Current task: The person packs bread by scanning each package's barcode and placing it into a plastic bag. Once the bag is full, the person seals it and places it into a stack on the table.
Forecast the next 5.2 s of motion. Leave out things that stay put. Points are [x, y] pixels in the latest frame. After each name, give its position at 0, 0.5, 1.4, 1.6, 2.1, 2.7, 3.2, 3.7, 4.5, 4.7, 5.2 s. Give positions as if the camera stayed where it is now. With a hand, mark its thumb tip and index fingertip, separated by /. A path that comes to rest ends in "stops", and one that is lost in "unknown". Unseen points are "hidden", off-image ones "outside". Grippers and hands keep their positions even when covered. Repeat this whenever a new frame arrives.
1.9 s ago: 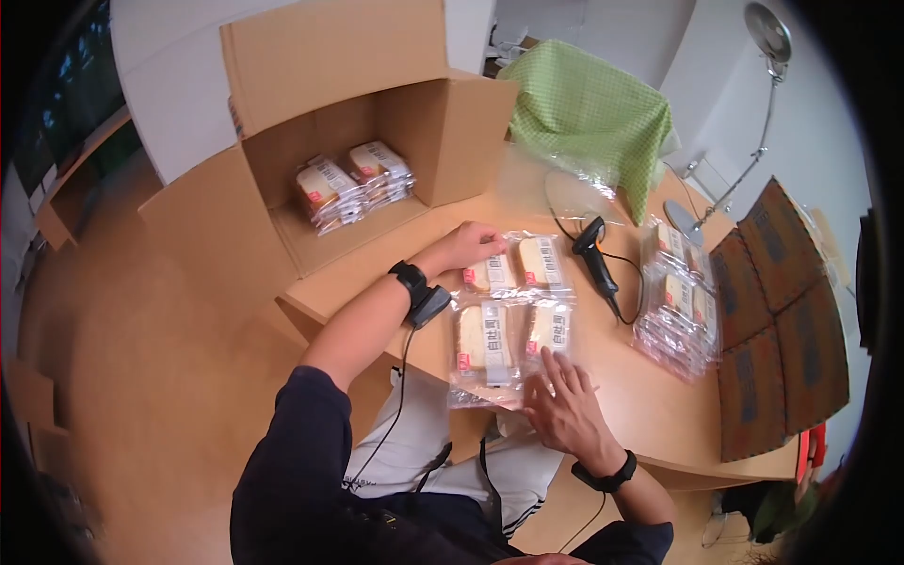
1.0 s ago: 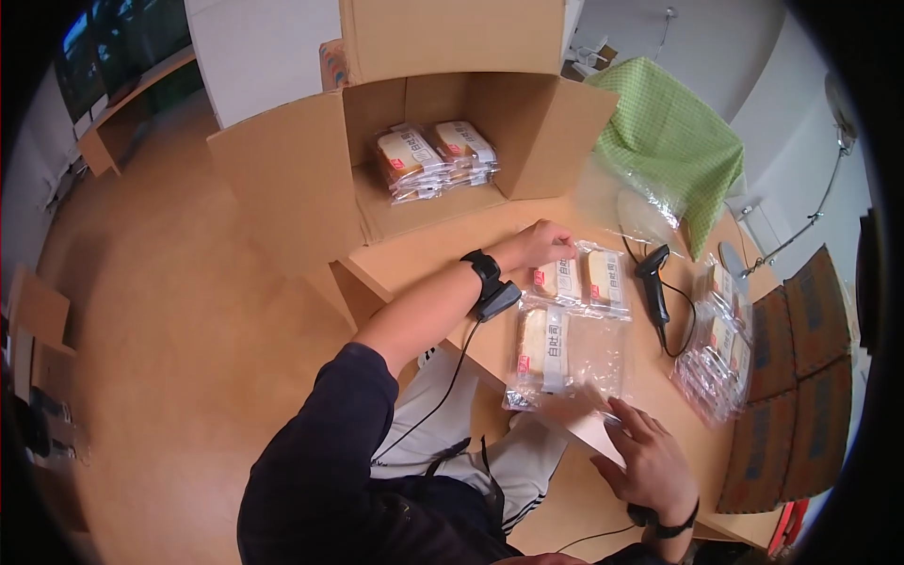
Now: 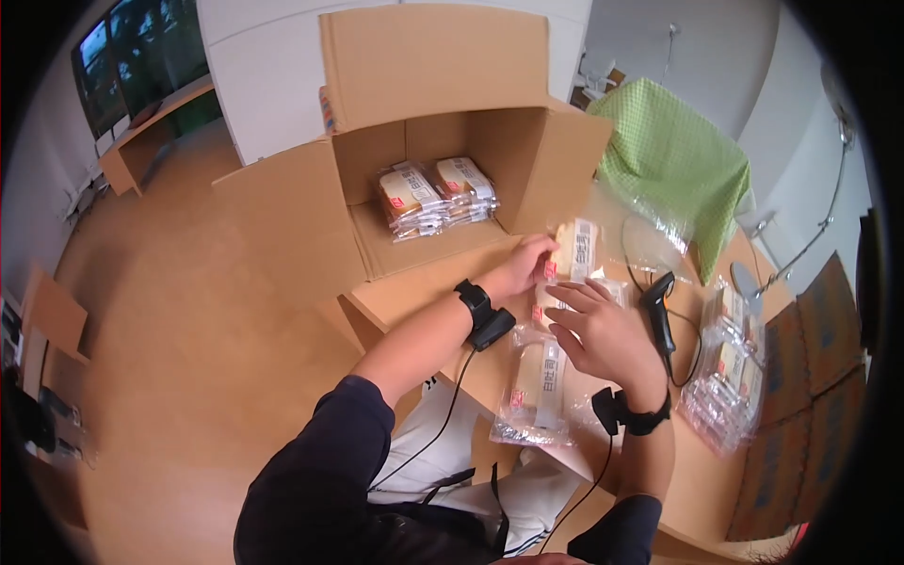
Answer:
packaged toast slice: [575, 250] [523, 214] [425, 181] [413, 192] [409, 185] [411, 189] [411, 189] [411, 189] [411, 189] [411, 189] hidden
packaged toast slice: [538, 377] [538, 377] [538, 377] [538, 377] [538, 377] [538, 377] [538, 377] [538, 377] [533, 425] [552, 435] [421, 180]
clear plastic zip bag: [562, 360] [562, 360] [562, 360] [562, 360] [562, 360] [562, 360] [573, 366] [565, 362] [577, 369] [578, 371] [570, 388]
left hand: [554, 244]/[562, 245] [504, 203]/[509, 207] [453, 155]/[434, 166] [436, 164]/[407, 165] [431, 179]/[401, 162] [521, 253]/[520, 223] [569, 272]/[573, 273] [565, 279]/[569, 280] [563, 282]/[564, 278] [564, 280]/[564, 278] [557, 284]/[562, 281]
right hand: [568, 334]/[560, 305] outside/[614, 527] outside/[609, 535] outside [623, 563]/[610, 558] [564, 479]/[552, 440] [583, 476]/[573, 444] [559, 459]/[558, 433] [554, 466]/[550, 460] [587, 440]/[586, 439] [445, 202]/[436, 195]

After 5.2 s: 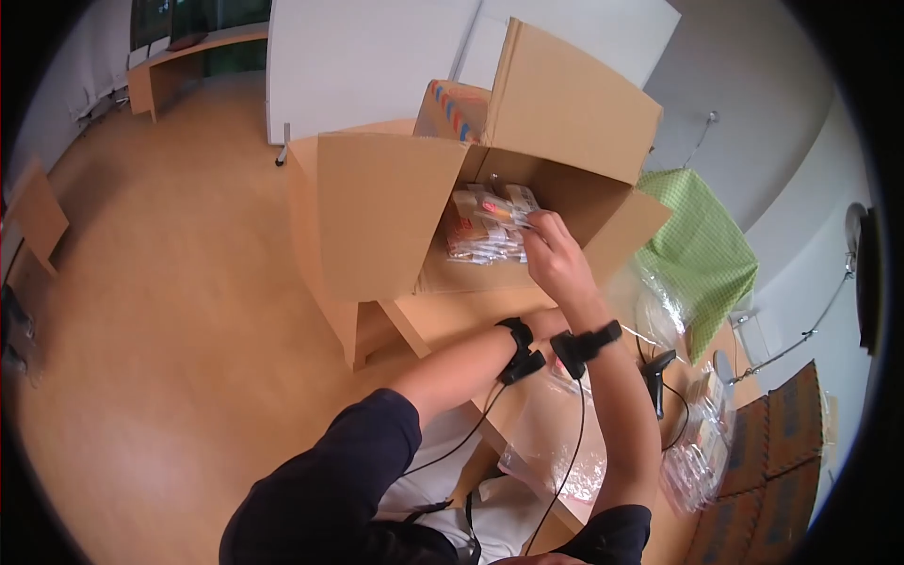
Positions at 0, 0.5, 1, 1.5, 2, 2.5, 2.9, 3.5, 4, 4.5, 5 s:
packaged toast slice: [497, 210] [478, 208] stops
packaged toast slice: [614, 374] [614, 374] [614, 374] [614, 374] [614, 374] [614, 374] [614, 374] [618, 368] [602, 445] [529, 204] [530, 204]
clear plastic zip bag: [561, 435] [549, 432] [549, 430] [556, 422] [577, 409] [577, 415] [576, 416] [586, 414] [584, 411] [572, 423] [572, 424]
left hand: [581, 340]/[584, 338] [569, 348]/[576, 347] [583, 339]/[590, 338] [595, 317]/[603, 317] [591, 333]/[591, 333] [587, 334]/[586, 336] [587, 334]/[587, 334] [586, 332]/[587, 332] [586, 332]/[587, 333] [586, 328]/[583, 325] [586, 331]/[588, 324]
right hand: [532, 245]/[528, 236] [501, 249]/[492, 241] [503, 245]/[499, 242] [513, 262]/[514, 250] [564, 499]/[558, 488] [569, 511]/[560, 486] [575, 455]/[589, 424] [595, 410]/[612, 385] [642, 468]/[644, 453] [558, 231]/[553, 209] [551, 270]/[549, 266]

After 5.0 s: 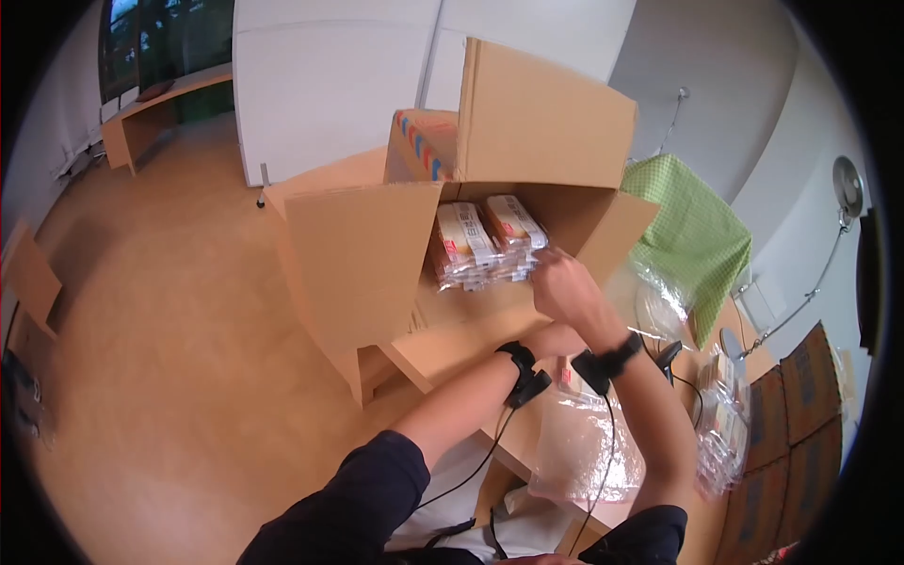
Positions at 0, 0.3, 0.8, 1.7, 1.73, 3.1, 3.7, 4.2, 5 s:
packaged toast slice: [572, 376] [572, 376] [572, 376] [569, 452] [562, 481] [467, 220] [468, 230] stops
clear plastic zip bag: [586, 435] [594, 428] [588, 430] [602, 421] [603, 421] [563, 432] [565, 445] [581, 424] [607, 381]
left hand: [588, 341]/[590, 333] [588, 340]/[589, 340] [587, 340]/[589, 340] [588, 338]/[590, 339] [588, 339]/[590, 339] [589, 344]/[587, 342] [589, 336]/[590, 336] [582, 339]/[579, 318] [590, 317]/[586, 321]
right hand: [544, 289]/[542, 284] [584, 495]/[575, 488] [584, 501]/[591, 467] [586, 501]/[586, 483] [591, 511]/[588, 496] [446, 275]/[444, 240] [515, 313]/[519, 273] [637, 429]/[656, 426] [704, 425]/[680, 424]

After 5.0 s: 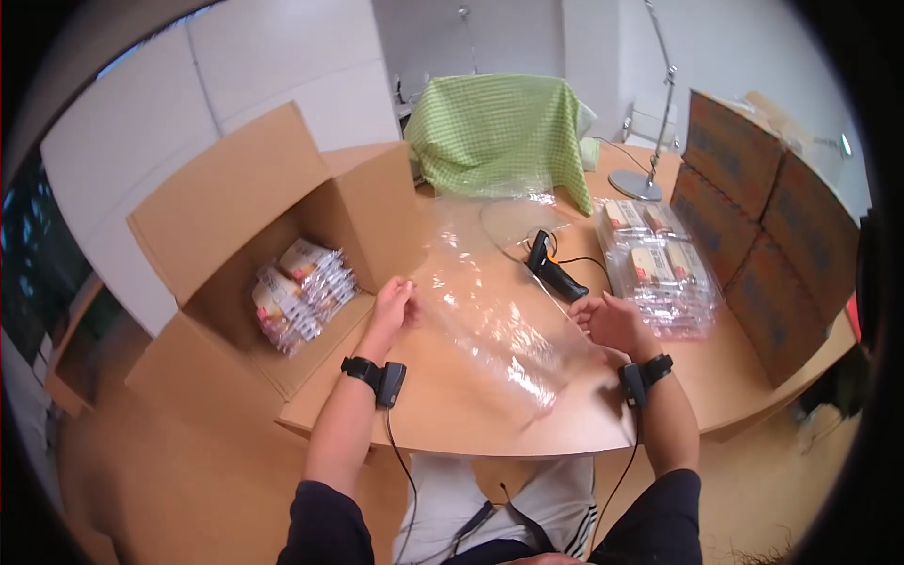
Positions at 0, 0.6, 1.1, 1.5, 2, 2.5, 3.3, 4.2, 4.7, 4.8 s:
clear plastic zip bag: [494, 318] [509, 218] [496, 212] stops
clear plastic zip bag: [654, 251] [654, 251] [654, 251] [654, 251] [654, 251] [654, 251] [654, 265] [648, 210] [492, 277] [493, 324]
packaged toast slice: [647, 266] [647, 266] [647, 266] [647, 266] [647, 266] [647, 266] [644, 286] [636, 144] [487, 335] [462, 363]
packaged toast slice: [685, 263] [685, 263] [685, 263] [685, 263] [685, 263] [685, 263] [688, 280] [698, 231] [549, 321] [521, 335]
packaged toast slice: [623, 218] [623, 218] [623, 218] [623, 218] [623, 218] [623, 218] [628, 229] [571, 237] [450, 292] [430, 309]
packaged toast slice: [664, 220] [664, 220] [664, 220] [664, 220] [664, 220] [664, 220] [669, 235] [643, 278] [520, 294] [496, 297]
left hand: [414, 286]/[417, 290] [432, 246]/[443, 245] [450, 228]/[449, 228] [459, 232]/[443, 211] [484, 295]/[478, 308] [479, 294]/[469, 310] [482, 298]/[473, 315] [477, 294]/[477, 313] [422, 272]/[449, 286] [417, 273]/[433, 280]
right hand: [602, 296]/[574, 314] [591, 306]/[554, 318] [572, 322]/[552, 331] [568, 326]/[550, 331] [562, 342]/[556, 341] [664, 306]/[660, 271] [681, 315]/[673, 291] [694, 132]/[693, 127] [530, 272]/[499, 249] [526, 344]/[491, 325]

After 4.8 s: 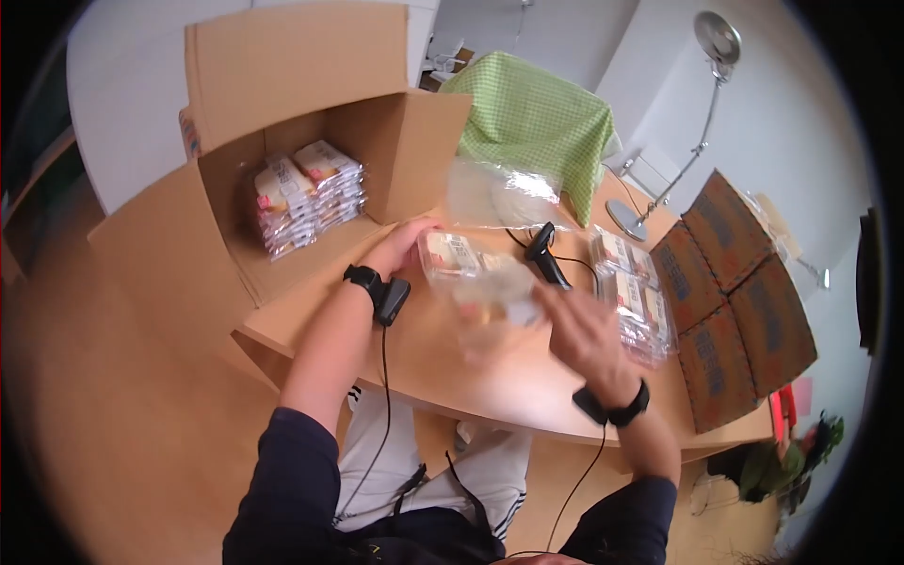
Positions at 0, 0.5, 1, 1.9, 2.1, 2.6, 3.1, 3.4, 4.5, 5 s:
clear plastic zip bag: [483, 290] [478, 339] [478, 342] [475, 334] [476, 328] [489, 332] [480, 344] [480, 358] [476, 341] [481, 335]
packaged toast slice: [480, 314] [451, 371] [451, 371] [445, 360] [450, 364] [421, 203] [326, 155] [313, 155] [329, 155] [329, 155]
packaged toast slice: [524, 307] [514, 352] stops
packaged toast slice: [449, 254] [437, 284] stops
left hand: [436, 217]/[447, 229] [433, 228]/[434, 233] [433, 228]/[434, 235] [432, 230]/[434, 234] [432, 229]/[434, 234] [436, 228]/[437, 232] [434, 233]/[432, 227] [421, 210]/[427, 202] [434, 231]/[435, 236] [434, 232]/[434, 235]
right hand: [559, 312]/[543, 285] [505, 442]/[492, 429] [508, 437]/[496, 411] [459, 432]/[463, 406] [466, 433]/[474, 410] [439, 269]/[425, 245] [351, 183]/[344, 168] [309, 206]/[301, 182] [488, 447]/[470, 427] [494, 415]/[492, 382]

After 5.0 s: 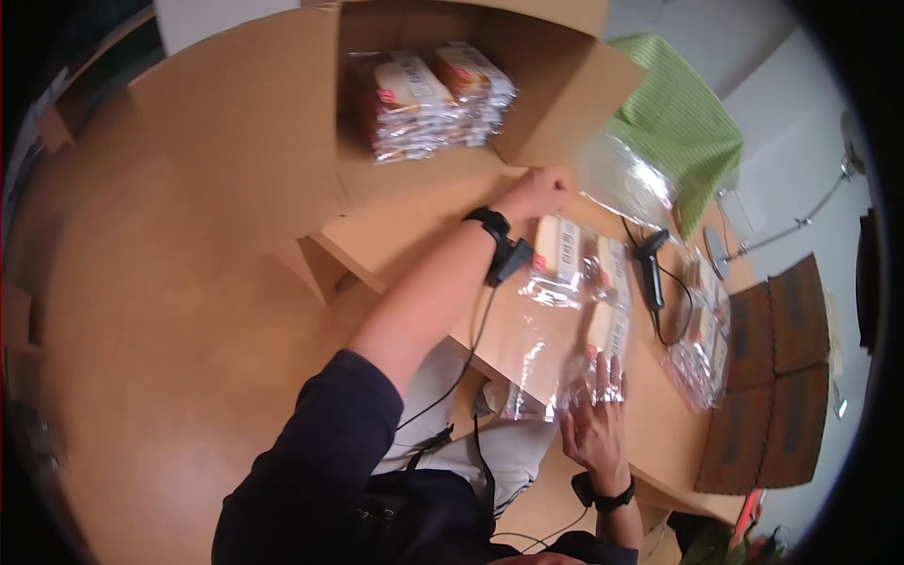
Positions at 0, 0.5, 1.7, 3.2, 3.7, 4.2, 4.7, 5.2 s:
clear plastic zip bag: [568, 318] [585, 307] [559, 320] [588, 320] [588, 320] [582, 319] [584, 316] [596, 304]
packaged toast slice: [607, 336] [621, 332] [411, 61] [406, 67] stops
right hand: [566, 415]/[577, 380] [582, 394]/[605, 359] [423, 111]/[407, 95] [592, 419]/[596, 400] [587, 403]/[592, 373] [586, 416]/[596, 376] [563, 363]/[568, 325] [555, 313]/[565, 280]

